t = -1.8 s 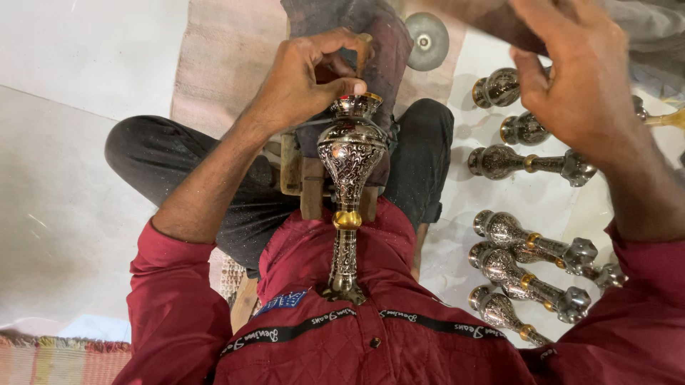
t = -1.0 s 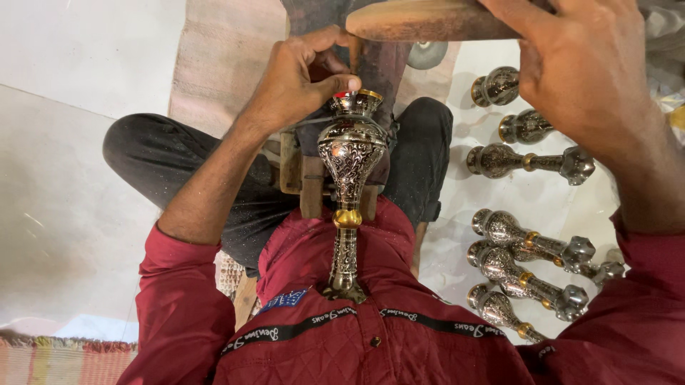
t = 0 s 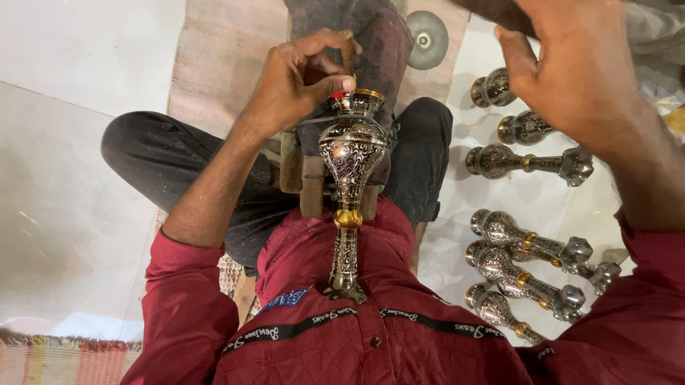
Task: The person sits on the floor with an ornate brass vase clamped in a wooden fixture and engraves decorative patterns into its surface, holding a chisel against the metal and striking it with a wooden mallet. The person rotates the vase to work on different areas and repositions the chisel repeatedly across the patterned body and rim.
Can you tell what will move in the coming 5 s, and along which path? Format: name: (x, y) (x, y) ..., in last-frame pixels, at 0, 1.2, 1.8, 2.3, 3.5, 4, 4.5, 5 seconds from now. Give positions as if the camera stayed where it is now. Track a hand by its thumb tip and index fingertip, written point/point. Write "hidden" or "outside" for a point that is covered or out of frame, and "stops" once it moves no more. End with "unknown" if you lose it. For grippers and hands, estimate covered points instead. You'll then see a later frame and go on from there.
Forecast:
small wooden-handled chisel: (348, 57) (339, 60) (318, 52) (325, 227) hidden (351, 70) (383, 67) (380, 65)
flat wooden mallet stick: (498, 11) (415, 9) (435, 9) (454, 108) (423, 128) (466, 90) (455, 84) (452, 72)
left hand: (351, 82)/(355, 51) (350, 80)/(347, 59) (331, 66)/(327, 41) (354, 235)/(330, 236) (332, 243)/(315, 234) (352, 90)/(348, 69) (379, 92)/(378, 68) (378, 91)/(386, 57)
right hand: (528, 40)/(504, 12) (524, 29)/(500, 10) (509, 46)/(484, 1) (428, 140)/(449, 116) (406, 151)/(426, 128) (450, 142)/(467, 105) (469, 131)/(481, 88) (477, 119)/(485, 71)

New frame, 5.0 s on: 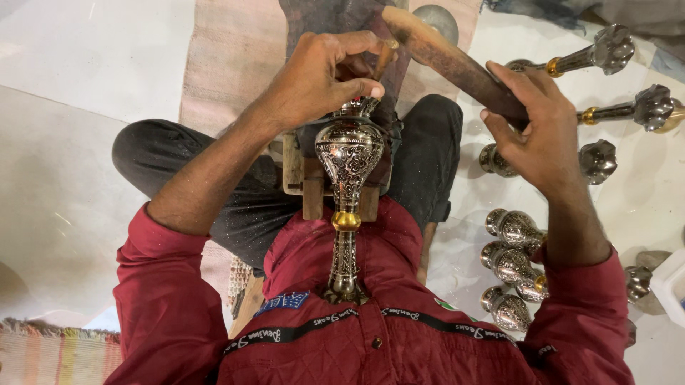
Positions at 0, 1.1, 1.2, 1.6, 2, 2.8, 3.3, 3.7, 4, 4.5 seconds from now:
small wooden-handled chisel: (382, 64) (388, 64) (388, 59) (385, 59) (383, 57) (376, 56) (374, 54) (370, 55) stops
flat wooden mallet stick: (458, 67) (504, 45) (474, 45) (516, 39) (530, 33) (475, 30) (490, 21) (467, 29) (527, 15) (480, 13)
left hand: (381, 90)/(387, 55) (386, 88)/(385, 62) (385, 86)/(387, 58) (383, 83)/(384, 54) (381, 83)/(386, 49) (377, 82)/(380, 50) (374, 79)/(379, 43) (372, 79)/(374, 48) (369, 77)/(372, 44) (367, 79)/(367, 48)
right hand: (486, 115)/(493, 65) (507, 84)/(513, 30) (517, 84)/(519, 30) (517, 83)/(517, 24) (525, 77)/(525, 19) (536, 66)/(530, 11) (543, 61)/(527, 4) (537, 54)/outside (539, 51)/outside (542, 49)/outside

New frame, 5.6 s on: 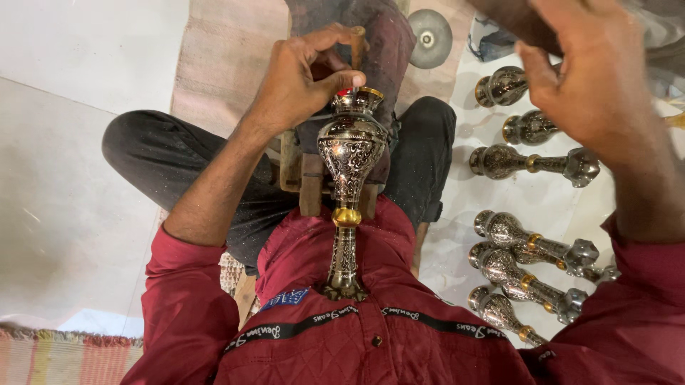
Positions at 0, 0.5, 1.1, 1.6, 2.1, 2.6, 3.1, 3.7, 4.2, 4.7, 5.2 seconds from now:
densely engraved metal vase with gold band: (348, 188) (348, 188) (348, 188) (347, 187) (378, 167) (489, 83) (512, 240) (506, 255) (514, 257) stops
lightly engraved metal vase with gold band: (530, 127) (530, 127) (530, 127) (530, 127) (530, 127) (530, 127) (530, 127) (530, 127) (530, 127) (562, 124) (504, 127)
small wooden-handled chisel: (358, 52) (354, 54) (311, 38) hidden hidden hidden (328, 121) (321, 124) (320, 122) (327, 122) (330, 142)
flat wooden mallet stick: (514, 17) (444, 18) (457, 30) hidden hidden hidden hidden hidden hidden hidden hidden
gray cord retaining loop: hidden hidden (342, 114) (342, 114) (342, 114) (364, 115) (364, 128) stops
left hand: (360, 78)/(358, 40) (358, 76)/(357, 50) (321, 59)/(317, 41) (325, 240)/(345, 227) (374, 210)/(394, 185) (335, 107)/(333, 78) (333, 118)/(333, 104) (329, 116)/(327, 109) (330, 114)/(327, 109) (338, 119)/(332, 108) (333, 135)/(337, 126)
right hand: (535, 49)/outside (535, 47)/(507, 2) (511, 77)/(506, 22) (396, 156)/(404, 125) (382, 198)/(407, 158) (509, 76)/(505, 52) (510, 221)/(534, 226) (482, 240)/(498, 250) (585, 81)/(600, 107) (606, 87)/(603, 100) (448, 126)/(470, 126)

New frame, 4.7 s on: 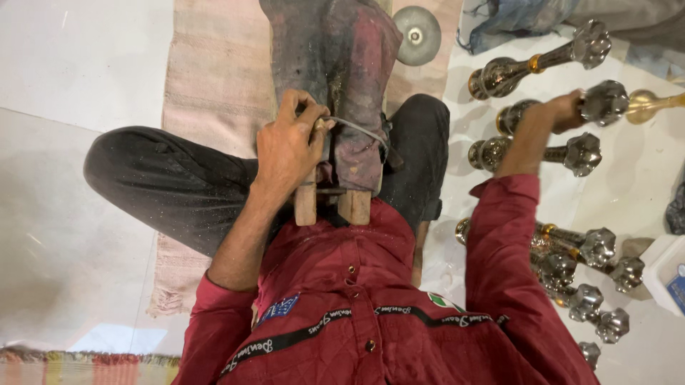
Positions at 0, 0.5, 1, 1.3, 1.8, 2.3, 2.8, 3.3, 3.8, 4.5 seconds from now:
lightly engraved metal vase with gold band: (557, 113) (489, 128) (368, 67) (378, 87) (385, 88) (413, 112) (370, 96) (341, 91) (339, 105) (342, 102)
small wooden-handled chisel: (319, 127) (322, 147) hidden hidden hidden hidden (329, 169) (306, 180) (311, 203) (313, 189)
gray cord retaining loop: (359, 128) (357, 133) (356, 162) (343, 163) (322, 165) (301, 167) (357, 152) (354, 156) (353, 183) (350, 181)
left hand: (329, 123)/(323, 113) (326, 139)/(329, 130) (330, 176)/(338, 165) (333, 169)/(350, 147) (336, 179)/(358, 160) (330, 192)/(343, 173) (330, 164)/(334, 148) (339, 187)/(323, 154) (347, 218)/(325, 183) (339, 201)/(322, 178)
right hand: (603, 71)/(601, 84) (441, 123)/(462, 122) (341, 106)/(329, 98) (348, 129)/(319, 110) (400, 68)/(396, 60) (383, 103)/(397, 76) (368, 51)/(371, 29) (316, 42)/outside (330, 95)/(362, 52) (347, 117)/(369, 75)

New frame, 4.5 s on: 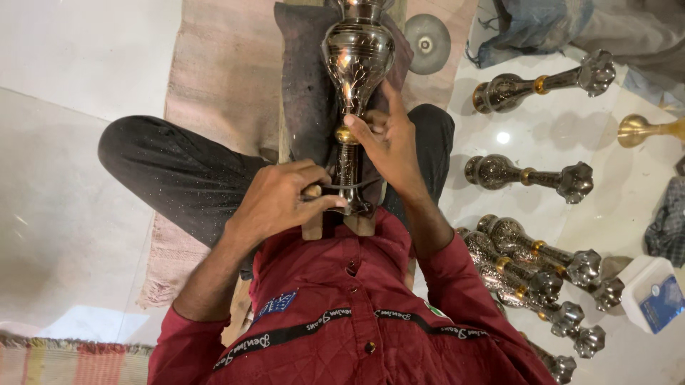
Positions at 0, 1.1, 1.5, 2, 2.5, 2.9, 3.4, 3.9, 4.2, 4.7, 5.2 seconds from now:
lightly engraved metal vase with gold band: (351, 110) (480, 141) (425, 251) (412, 241) (361, 221) (352, 224) (346, 223) stops
small wooden-handled chisel: (314, 191) (317, 104) (311, 86) (330, 120) (299, 136) (287, 139) (273, 135) (332, 77) (355, 71) (371, 90) (382, 98)
gray cord retaining loop: (351, 186) hidden hidden hidden hidden (385, 155) (349, 139) stops
left hand: (339, 206)/(324, 181) (346, 112)/(328, 118) (337, 87)/(311, 102) (341, 114)/(335, 114) (319, 126)/(325, 117) (317, 133)/(318, 126) (270, 146)/(274, 124) (345, 74)/(335, 46) (354, 99)/(353, 77) (363, 111)/(363, 90) (369, 119)/(383, 93)
right hand: (352, 122)/(377, 81) (499, 113)/(450, 107) (438, 211)/(395, 205) (418, 199)/(378, 200) (351, 205)/(348, 185) (342, 216)/(343, 197) (410, 181)/(391, 187) (375, 147)/(376, 134) (384, 129)/(387, 112) (400, 169)/(418, 141) (416, 168)/(436, 134)

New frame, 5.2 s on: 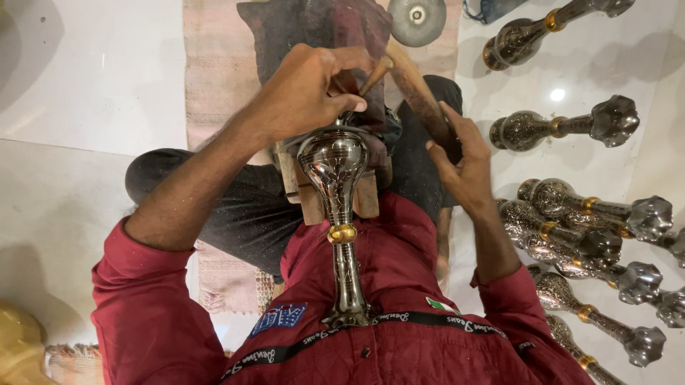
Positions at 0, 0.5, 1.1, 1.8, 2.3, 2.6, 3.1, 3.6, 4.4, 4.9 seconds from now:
small wooden-handled chisel: (371, 80) (382, 79) (384, 72) (382, 68) (382, 66) (383, 67) (383, 64) (382, 61) stops
flat wooden mallet stick: (423, 99) (453, 92) (459, 76) (462, 72) (489, 56) (480, 59) (490, 60) (470, 56) (505, 34) (500, 32)
left hand: (363, 105)/(371, 75) (372, 102)/(390, 65) (370, 100)/(380, 72) (373, 96)/(387, 56) (373, 93)/(386, 56) (372, 95)/(384, 57) (374, 92)/(385, 57) (373, 89)/(369, 70) (373, 87)/(375, 60) (373, 89)/(376, 59)
right hand: (431, 145)/(444, 105) (465, 134)/(475, 90) (479, 112)/(486, 64) (492, 109)/(492, 60) (485, 106)/(495, 54) (485, 101)/(488, 51) (497, 95)/(502, 46) (499, 89)/(502, 39) (510, 80)/(512, 30) (510, 77)/(509, 24)

